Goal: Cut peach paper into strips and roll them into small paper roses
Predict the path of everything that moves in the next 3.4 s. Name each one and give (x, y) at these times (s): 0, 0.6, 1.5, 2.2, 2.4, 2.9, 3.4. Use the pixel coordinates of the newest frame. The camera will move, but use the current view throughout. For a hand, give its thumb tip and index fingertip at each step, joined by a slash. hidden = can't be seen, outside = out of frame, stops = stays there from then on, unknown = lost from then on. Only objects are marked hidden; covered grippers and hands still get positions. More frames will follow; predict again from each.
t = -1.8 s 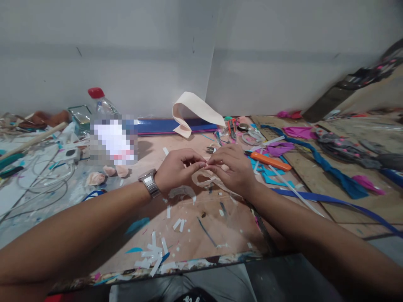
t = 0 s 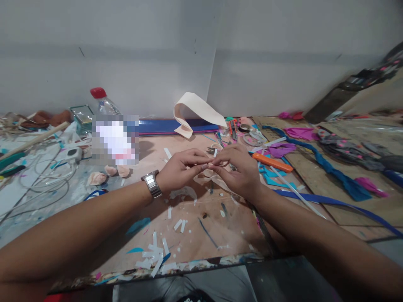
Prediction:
left hand: (211, 166)/(218, 163) (212, 166)/(214, 164) (210, 166)/(205, 160) (210, 162)/(208, 161) stops

